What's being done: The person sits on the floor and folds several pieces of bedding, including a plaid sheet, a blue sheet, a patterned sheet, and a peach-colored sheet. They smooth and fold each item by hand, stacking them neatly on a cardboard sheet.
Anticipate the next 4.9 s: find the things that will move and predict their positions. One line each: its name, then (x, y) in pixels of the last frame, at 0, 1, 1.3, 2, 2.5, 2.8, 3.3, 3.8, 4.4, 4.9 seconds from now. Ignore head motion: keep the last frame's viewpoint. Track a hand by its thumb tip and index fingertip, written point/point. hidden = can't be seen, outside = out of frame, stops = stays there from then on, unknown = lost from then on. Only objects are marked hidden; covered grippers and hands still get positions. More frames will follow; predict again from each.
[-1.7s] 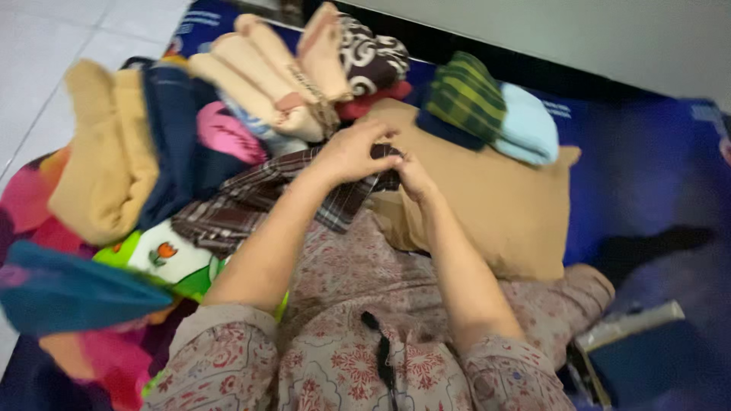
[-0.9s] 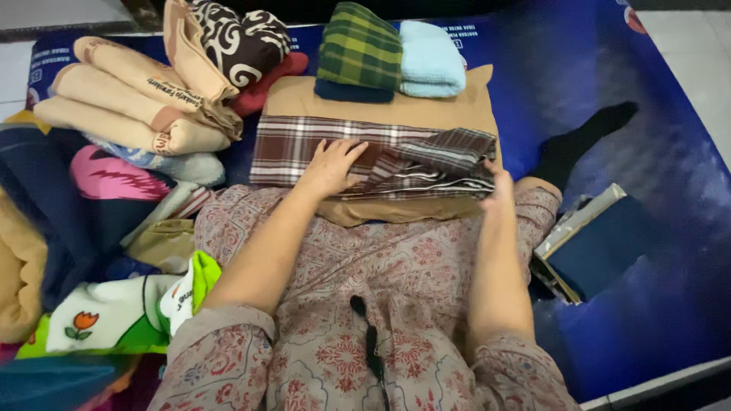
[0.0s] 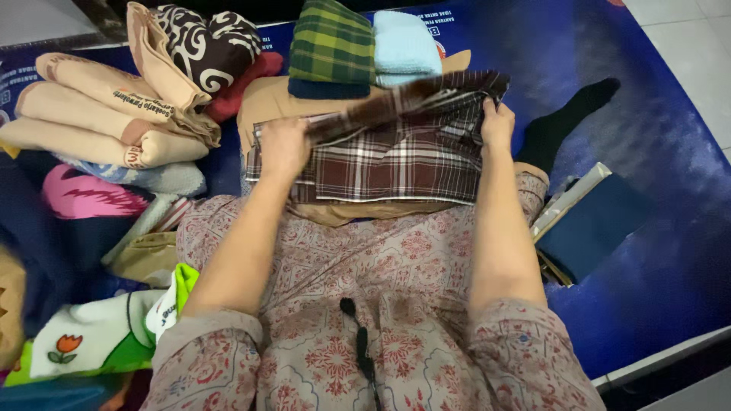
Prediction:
brown plaid sheet: (377, 143) (361, 137) (364, 135) (365, 140) (369, 143) (368, 130) (375, 136) (361, 145) (364, 143) (370, 153)
left hand: (306, 140)/(306, 125) (325, 157)/(321, 128) (337, 165)/(324, 131) (317, 194)/(328, 182) (318, 166)/(318, 156) (297, 142)/(283, 129) (297, 131)/(284, 110) (312, 116)/(299, 91) (293, 86)/(300, 81) (297, 170)/(308, 152)
right hand: (487, 98)/(483, 102) (388, 159)/(397, 140) (380, 166)/(395, 135) (418, 190)/(404, 171) (443, 177)/(431, 165) (433, 139)/(442, 118) (393, 144)/(398, 119) (397, 93)/(390, 60) (442, 103)/(435, 90) (445, 175)/(429, 158)

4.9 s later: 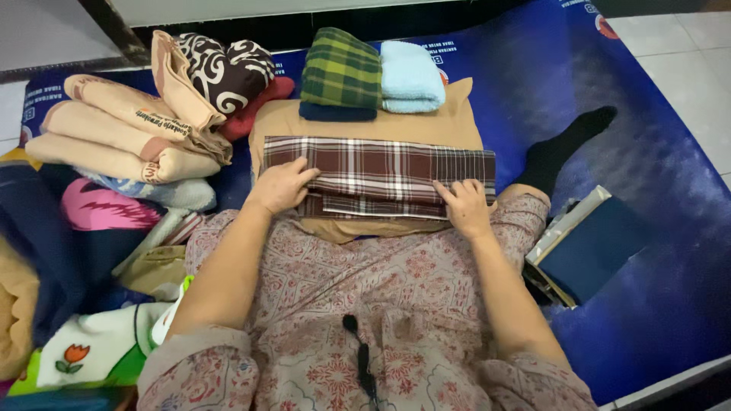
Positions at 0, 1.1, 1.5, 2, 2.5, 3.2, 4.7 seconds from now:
brown plaid sheet: (377, 177) (373, 185) (373, 187) (367, 178) (361, 173) (307, 162) (313, 183)
left hand: (304, 192)/(316, 174) (348, 178)/(340, 150) (346, 179)/(338, 152) (398, 174)/(387, 145) (389, 168)/(382, 147) (329, 194)/(343, 190) (303, 161)/(294, 139)
right hand: (451, 200)/(435, 182) (382, 179)/(392, 151) (427, 178)/(443, 156) (442, 213)/(469, 222) (423, 185)/(427, 179) (281, 191)/(282, 172) (323, 167)/(326, 167)

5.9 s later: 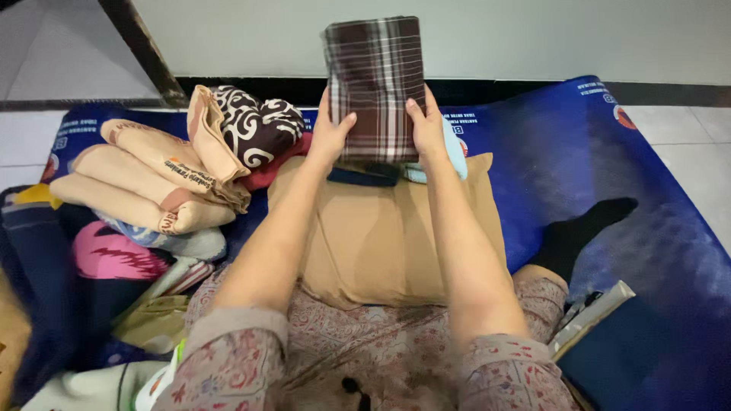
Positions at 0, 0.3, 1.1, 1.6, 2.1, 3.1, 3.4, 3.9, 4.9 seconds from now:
brown plaid sheet: (375, 89) (369, 125) (369, 120) stops
blue sheet with light striped edge: (43, 280) (43, 280) (43, 280) (43, 280) (43, 280) (72, 255) (155, 223) (275, 238) (399, 254)
left hand: (353, 118)/(331, 87) (346, 122)/(337, 98) (345, 147)/(347, 125) (348, 150)/(337, 129) (225, 185)/(207, 162) (125, 238)/(119, 226) (233, 222)/(232, 203) (334, 245)/(328, 232) (346, 263)/(344, 243)
right hand: (408, 102)/(414, 82) (394, 130)/(403, 115) (385, 154)/(388, 132) (378, 155)/(384, 136) (241, 186)/(236, 162) (131, 226)/(128, 231) (240, 181)/(229, 193) (436, 210)/(421, 197) (455, 249)/(445, 231)

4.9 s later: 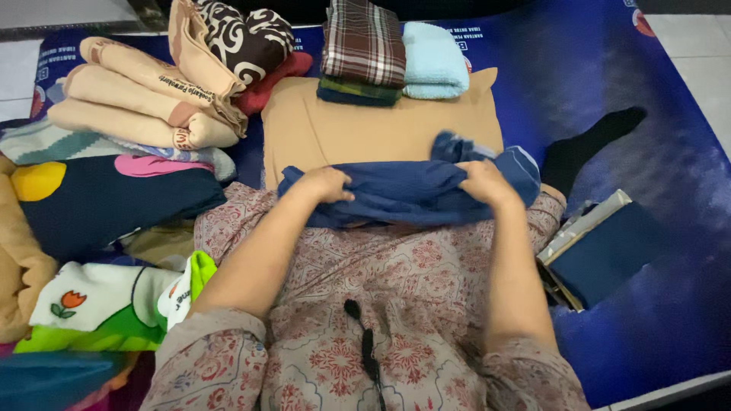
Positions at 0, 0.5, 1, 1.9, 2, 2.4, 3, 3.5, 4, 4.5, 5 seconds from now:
blue sheet with light striped edge: (405, 191) (403, 157) (397, 162) (395, 181) (397, 182) (392, 186) (402, 172) (395, 165) (405, 162) (409, 162) (410, 168)
left hand: (351, 201)/(348, 182) (340, 152)/(339, 127) (357, 174)/(363, 151) (346, 149)/(322, 122) (326, 145)/(290, 116) (314, 140)/(291, 124) (351, 146)/(345, 115) (335, 193)/(343, 181) (388, 171)/(389, 139) (416, 178)/(417, 143) (371, 224)/(375, 201)
right hand: (463, 184)/(453, 166) (449, 113)/(471, 95) (415, 174)/(415, 150) (471, 158)/(482, 146) (483, 149)/(507, 134) (465, 158)/(482, 139) (472, 146)/(481, 136) (496, 233)/(481, 223) (515, 157)/(545, 153) (542, 156)/(543, 158) (484, 238)/(490, 226)

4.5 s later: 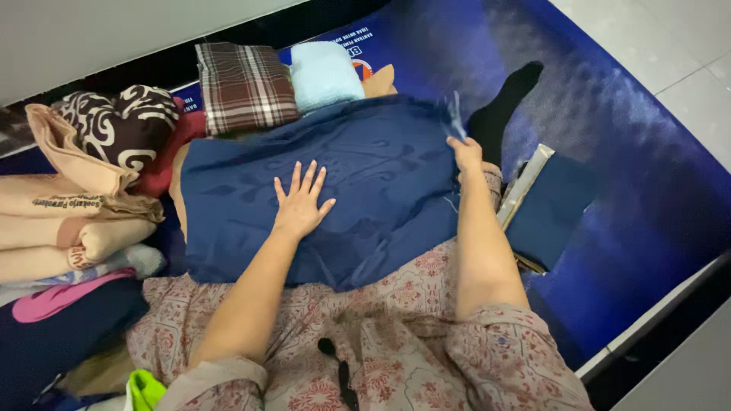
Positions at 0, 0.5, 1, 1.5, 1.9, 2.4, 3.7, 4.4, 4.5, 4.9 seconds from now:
blue sheet with light striped edge: (326, 188) (323, 197) (328, 189) (325, 186) (322, 190) (326, 185) (322, 190) (325, 203) stops
left hand: (334, 203)/(323, 169) (303, 266)/(301, 241) (244, 235)/(243, 215) (219, 214)/(202, 205) (310, 223)/(300, 192) (289, 217)/(269, 188) (249, 163)/(251, 151) (240, 230)/(260, 206) stops
right hand: (449, 137)/(452, 137) (422, 235)/(424, 220) (452, 199)/(455, 183) (453, 169)/(454, 153) (342, 228)/(339, 197) (383, 187)/(396, 160) (392, 139)/(387, 122) (416, 215)/(390, 192) (418, 213)/(396, 189) (450, 171)/(446, 162)

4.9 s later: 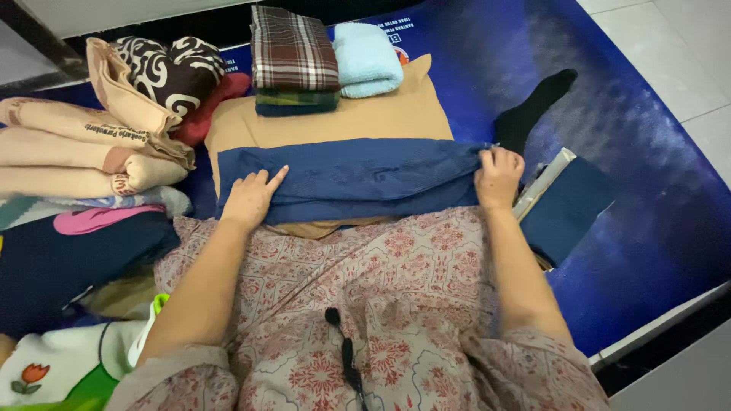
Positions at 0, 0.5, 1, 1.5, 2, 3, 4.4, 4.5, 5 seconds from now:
blue sheet with light striped edge: (354, 180) (356, 181) (353, 182) (357, 183) (341, 180) (283, 174) (285, 172) (284, 173) (279, 171)
left hand: (263, 192)/(286, 167) (259, 195)/(285, 166) (259, 196)/(278, 166) (298, 206)/(280, 193) (390, 168)/(375, 145) (227, 183)/(212, 158) (222, 203)/(207, 190) (218, 207)/(207, 193) (294, 165)/(280, 138)
right hand: (482, 166)/(479, 156) (444, 199)/(433, 164) (467, 200)/(472, 175) (440, 191)/(436, 196) (435, 186)/(439, 175) (280, 216)/(262, 192) (339, 120)/(351, 131) (340, 121)/(352, 131) (288, 173)/(282, 148)

